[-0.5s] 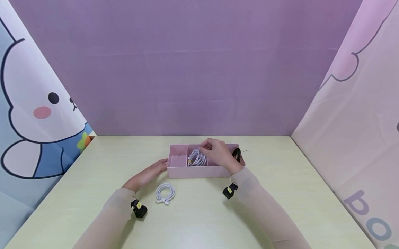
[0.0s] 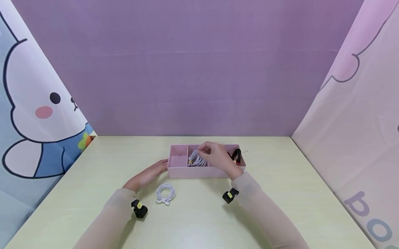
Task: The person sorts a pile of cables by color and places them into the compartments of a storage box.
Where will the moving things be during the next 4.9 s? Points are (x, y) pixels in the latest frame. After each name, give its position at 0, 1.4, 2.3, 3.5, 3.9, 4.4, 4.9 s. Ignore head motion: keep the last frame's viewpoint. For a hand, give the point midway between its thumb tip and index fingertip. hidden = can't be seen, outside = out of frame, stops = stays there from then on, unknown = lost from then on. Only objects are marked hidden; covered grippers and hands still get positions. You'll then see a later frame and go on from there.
right hand: (196, 152) (187, 165) (180, 175) (172, 186) (170, 188) (168, 190) (167, 193)

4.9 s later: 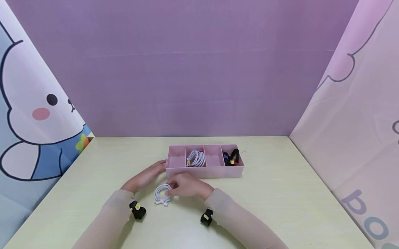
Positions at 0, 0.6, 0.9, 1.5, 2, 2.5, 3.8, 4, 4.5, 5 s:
coiled white cable with white tie: (163, 194) (164, 195) (165, 196) (168, 199) (169, 198) (170, 198) (172, 196) (172, 195) (173, 190) (176, 183)
right hand: (166, 193) (166, 193) (166, 193) (167, 194) (168, 193) (168, 193) (170, 189) (171, 189) (173, 183) (176, 176)

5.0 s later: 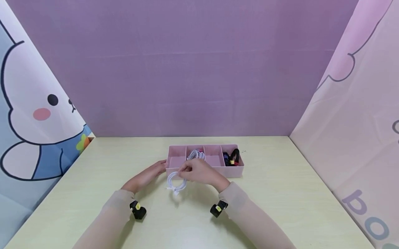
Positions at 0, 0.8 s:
coiled white cable with white tie: (176, 183) (182, 172)
right hand: (176, 176) (182, 166)

